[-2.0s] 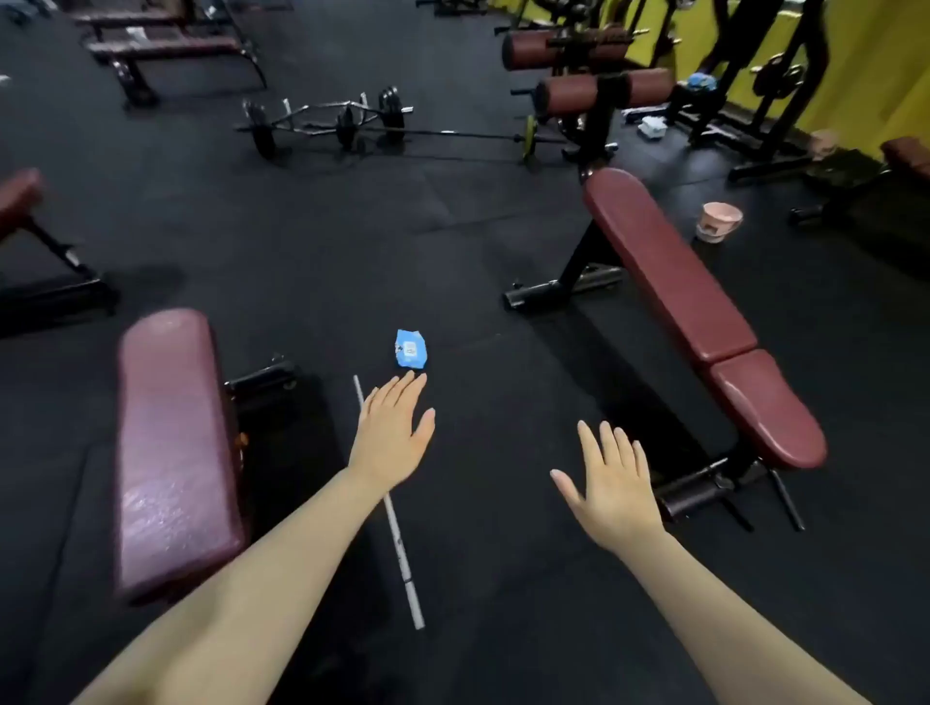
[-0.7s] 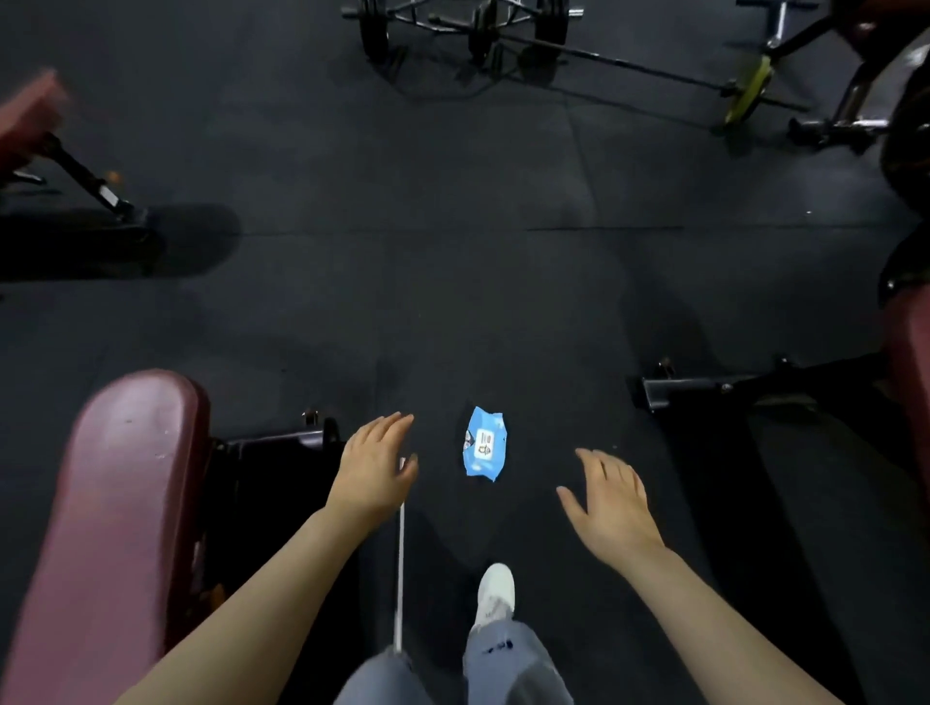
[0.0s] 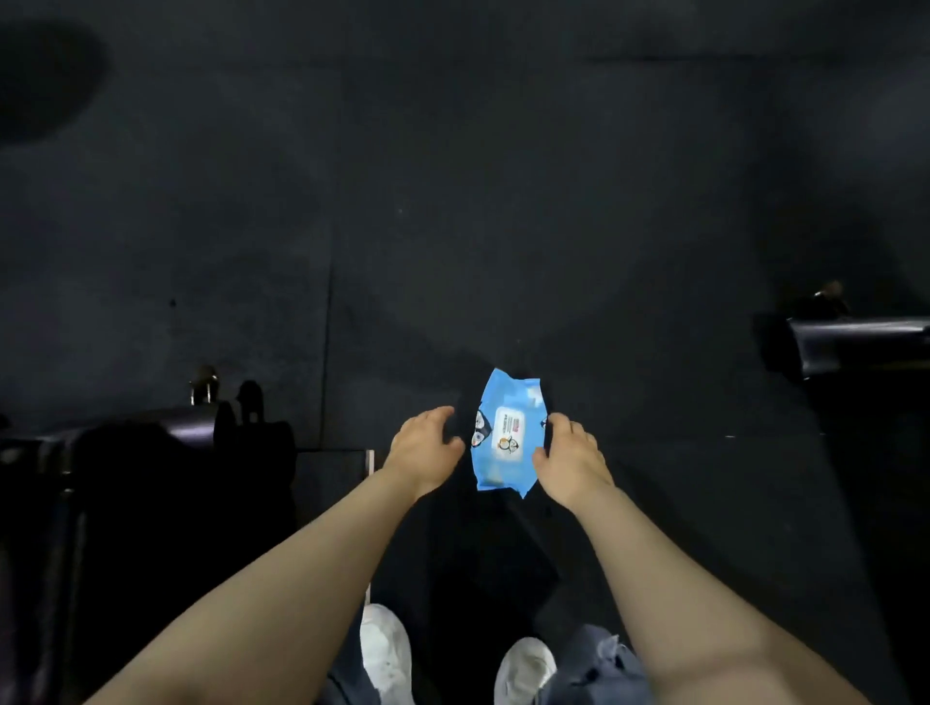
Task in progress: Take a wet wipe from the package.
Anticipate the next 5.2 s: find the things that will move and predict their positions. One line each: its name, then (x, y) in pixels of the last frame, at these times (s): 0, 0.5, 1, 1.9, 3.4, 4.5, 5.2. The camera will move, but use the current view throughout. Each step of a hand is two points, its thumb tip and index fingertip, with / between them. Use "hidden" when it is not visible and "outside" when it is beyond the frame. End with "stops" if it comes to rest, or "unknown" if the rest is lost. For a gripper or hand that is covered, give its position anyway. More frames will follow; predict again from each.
blue wet wipe package: (509, 432) (508, 421) (506, 415) (503, 352) (482, 348) (487, 350) (435, 337)
white wet wipe: hidden hidden hidden hidden (492, 350) (500, 342) (565, 355)
left hand: (455, 437)/(446, 404) (481, 431)/(476, 428) (479, 409)/(481, 413) (455, 342)/(461, 352) (427, 336)/(441, 344) (439, 330)/(442, 341) (387, 332)/(396, 337)
right hand: (541, 444)/(551, 416) (491, 432)/(514, 428) (536, 420)/(527, 419) (520, 350)/(524, 349) (501, 356)/(499, 375) (524, 330)/(514, 343) (590, 343)/(597, 352)

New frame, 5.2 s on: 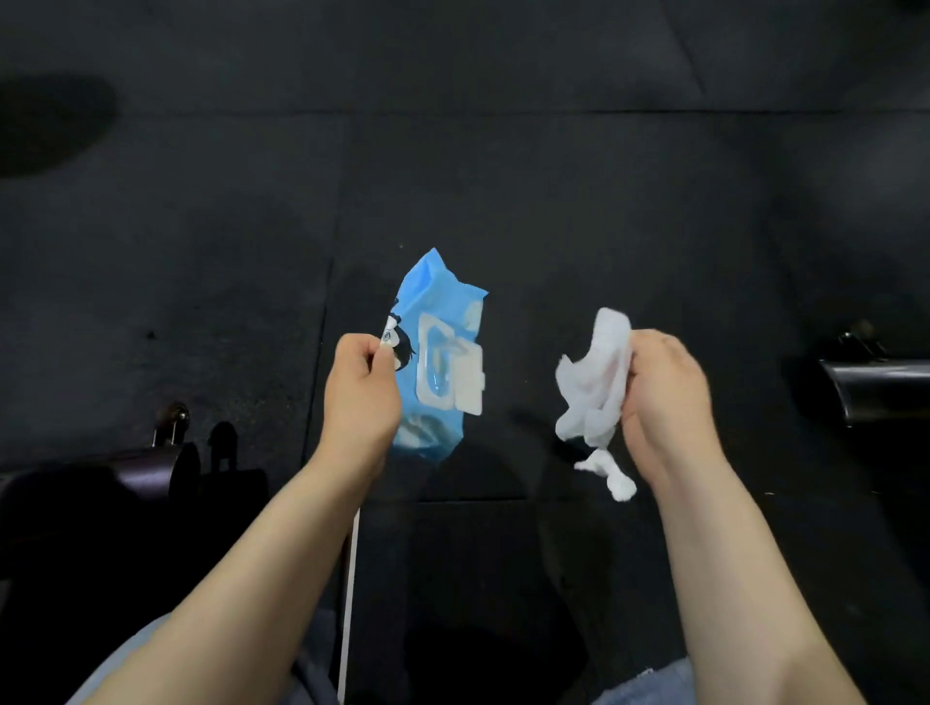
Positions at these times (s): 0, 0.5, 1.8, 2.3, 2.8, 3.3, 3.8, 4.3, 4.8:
blue wet wipe package: (436, 356) (463, 353) (454, 381) (469, 365) (470, 351) (456, 361) (461, 365) (464, 364) (457, 408)
white wet wipe: (596, 378) (572, 437) (571, 440) (546, 462) (554, 454) (564, 447) (570, 458) (532, 466) (552, 446)
white wet wipe: (610, 474) (610, 474) (543, 380) (493, 390) (505, 399) (504, 411) (513, 413) (486, 404) (514, 390)
left hand: (377, 348)/(388, 356) (395, 340)/(406, 342) (388, 355)/(402, 363) (398, 345)/(413, 352) (398, 347)/(411, 346) (399, 326)/(431, 338) (457, 393)/(450, 356) (437, 360)/(467, 360) (453, 421)/(430, 384)
right hand: (627, 363)/(636, 373) (560, 352)/(549, 376) (560, 389)/(549, 393) (528, 380)/(522, 354) (524, 379)/(518, 370) (528, 356)/(528, 352) (542, 356)/(533, 349) (520, 360)/(501, 357) (544, 358)/(524, 357)

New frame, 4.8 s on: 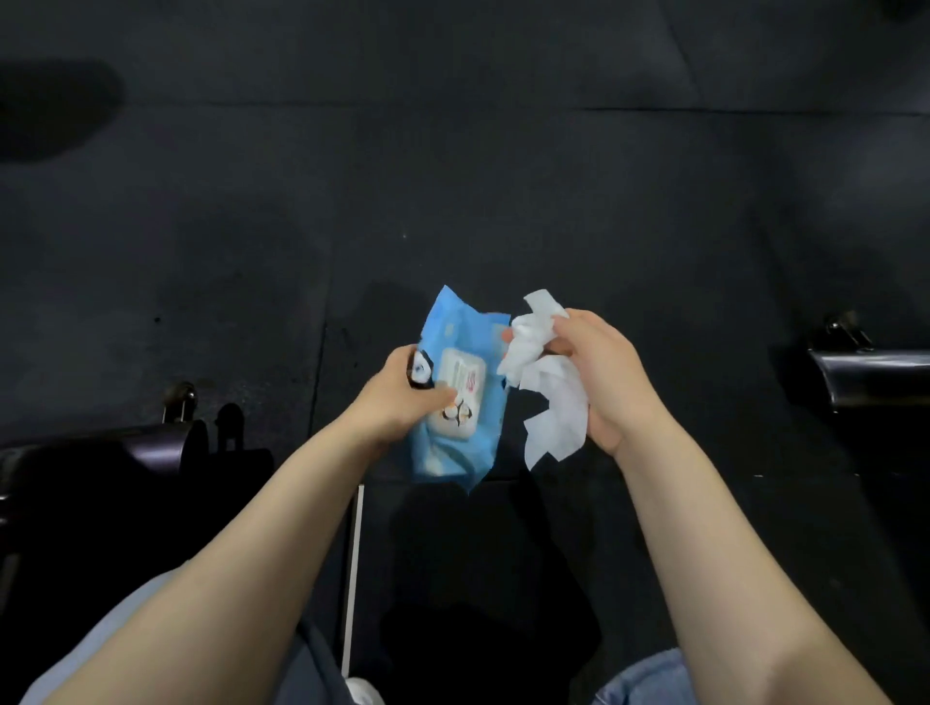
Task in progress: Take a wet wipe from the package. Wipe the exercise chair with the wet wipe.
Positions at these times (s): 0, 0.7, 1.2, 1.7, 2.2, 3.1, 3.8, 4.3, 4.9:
blue wet wipe package: (459, 390) (446, 435) stops
white wet wipe: (557, 410) (583, 341) hidden hidden hidden hidden hidden hidden hidden
white wet wipe: (529, 336) (501, 205) hidden hidden hidden hidden hidden hidden hidden
left hand: (461, 390)/(438, 358) (482, 195)/(533, 194) unknown
right hand: (550, 327)/(531, 328) (540, 184)/(526, 199) unknown

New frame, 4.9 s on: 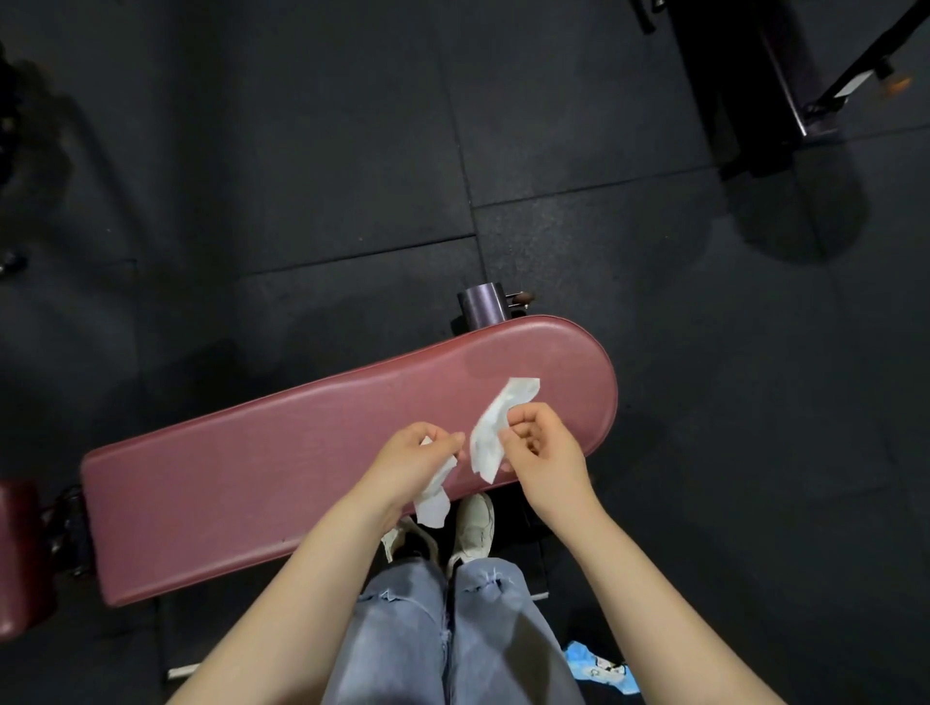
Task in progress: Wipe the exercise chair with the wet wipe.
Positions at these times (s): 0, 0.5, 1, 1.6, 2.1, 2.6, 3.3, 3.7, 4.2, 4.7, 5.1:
white wet wipe: (433, 494) (438, 498) (438, 470) (474, 470) (411, 449) (338, 493) (328, 519) (354, 529) (355, 548) (340, 554) (324, 572)
white wet wipe: (497, 424) (486, 437) (475, 426) (487, 402) (583, 311) (336, 393) (334, 431) (557, 356) (585, 361) (444, 408) (356, 457)
left hand: (462, 430)/(456, 448) (461, 436)/(456, 454) (452, 434)/(464, 419) (483, 426)/(494, 417) (400, 422)/(417, 399) (334, 456)/(329, 434) (321, 485)/(311, 451) (345, 494)/(340, 452) (347, 514)/(339, 476) (328, 523)/(319, 484) (312, 544)/(305, 502)
right hand: (504, 430)/(504, 423) (517, 426)/(516, 416) (506, 437)/(498, 424) (492, 404)/(489, 420) (592, 313)/(593, 318) (340, 411)/(336, 409) (346, 457)/(339, 452) (558, 383)/(560, 372) (593, 386)/(586, 364) (466, 427)/(429, 413) (362, 474)/(359, 468)

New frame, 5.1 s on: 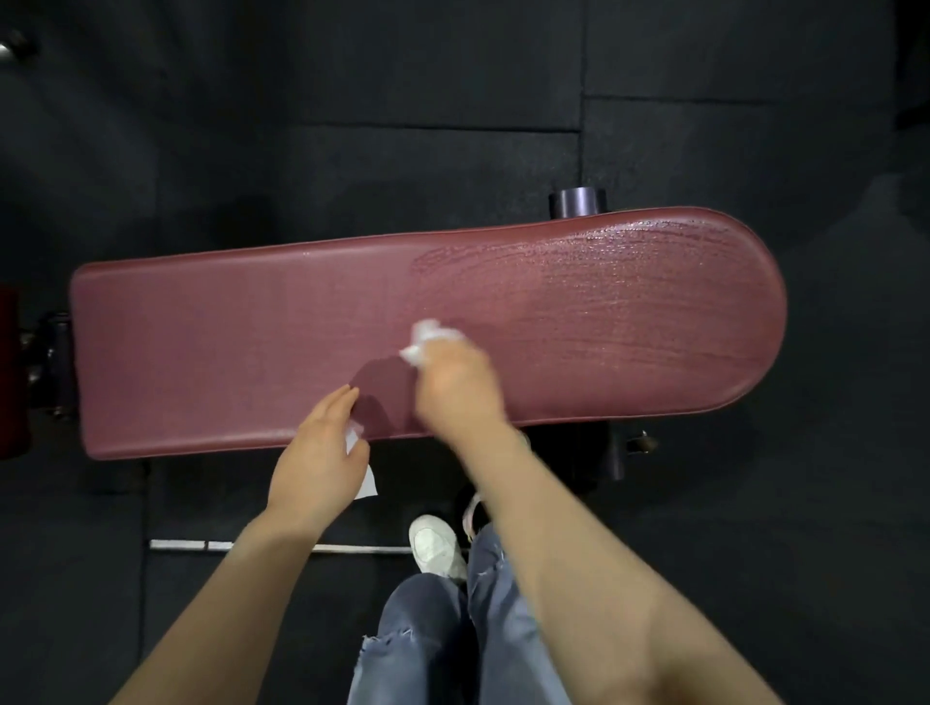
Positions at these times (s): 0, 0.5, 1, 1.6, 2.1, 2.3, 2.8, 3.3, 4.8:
white wet wipe: (363, 474) (393, 497) (406, 502) (383, 506) (411, 510) (413, 508) (383, 494) (392, 462) (472, 399)
white wet wipe: (427, 342) (670, 347) (735, 381) (407, 423) (725, 389) (590, 377) (410, 312) (419, 364) (558, 380)
left hand: (354, 436)/(351, 383) (377, 459)/(378, 406) (386, 465)/(387, 411) (365, 469)/(363, 417) (395, 470)/(397, 416) (395, 470)/(395, 415) (357, 459)/(363, 410) (373, 427)/(372, 371) (470, 375)/(478, 315)
right hand: (432, 365)/(427, 357) (661, 368)/(653, 354) (752, 418)/(748, 410) (433, 466)/(417, 447) (736, 408)/(736, 402) (588, 397)/(581, 377) (437, 334)/(415, 330) (462, 384)/(435, 385) (560, 413)/(556, 413)

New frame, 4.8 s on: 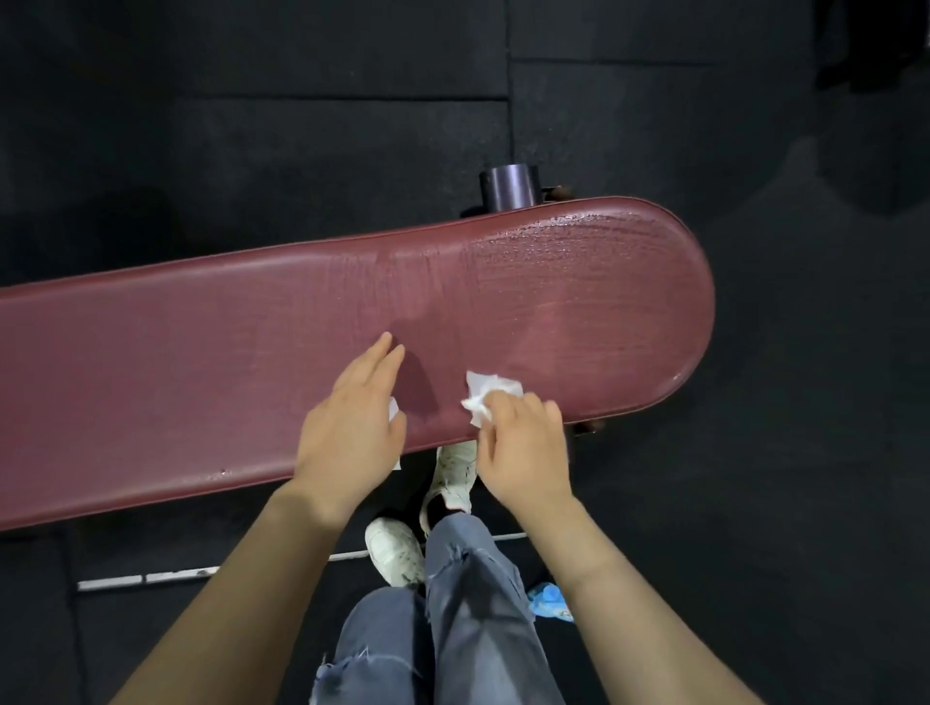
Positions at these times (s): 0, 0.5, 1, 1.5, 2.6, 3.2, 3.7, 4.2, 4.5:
white wet wipe: (395, 429) (416, 406) (443, 389) (450, 387) (444, 389) (445, 388) (436, 420) (358, 498) (223, 566)
white wet wipe: (490, 395) (533, 375) (579, 386) (619, 368) (670, 295) (712, 241) (644, 403) (608, 398) (478, 384)
left hand: (392, 402)/(396, 334) (413, 390)/(423, 323) (437, 381)/(454, 311) (447, 378)/(457, 311) (439, 376)/(457, 310) (441, 374)/(460, 311) (439, 375)/(455, 315) (351, 434)/(368, 361) (210, 496)/(238, 413)
right hand: (493, 432)/(490, 430) (530, 411)/(530, 408) (573, 425)/(574, 416) (619, 400)/(621, 385) (685, 317)/(679, 305) (721, 244)/(713, 250) (643, 417)/(639, 410) (612, 397)/(610, 426) (485, 389)/(490, 409)

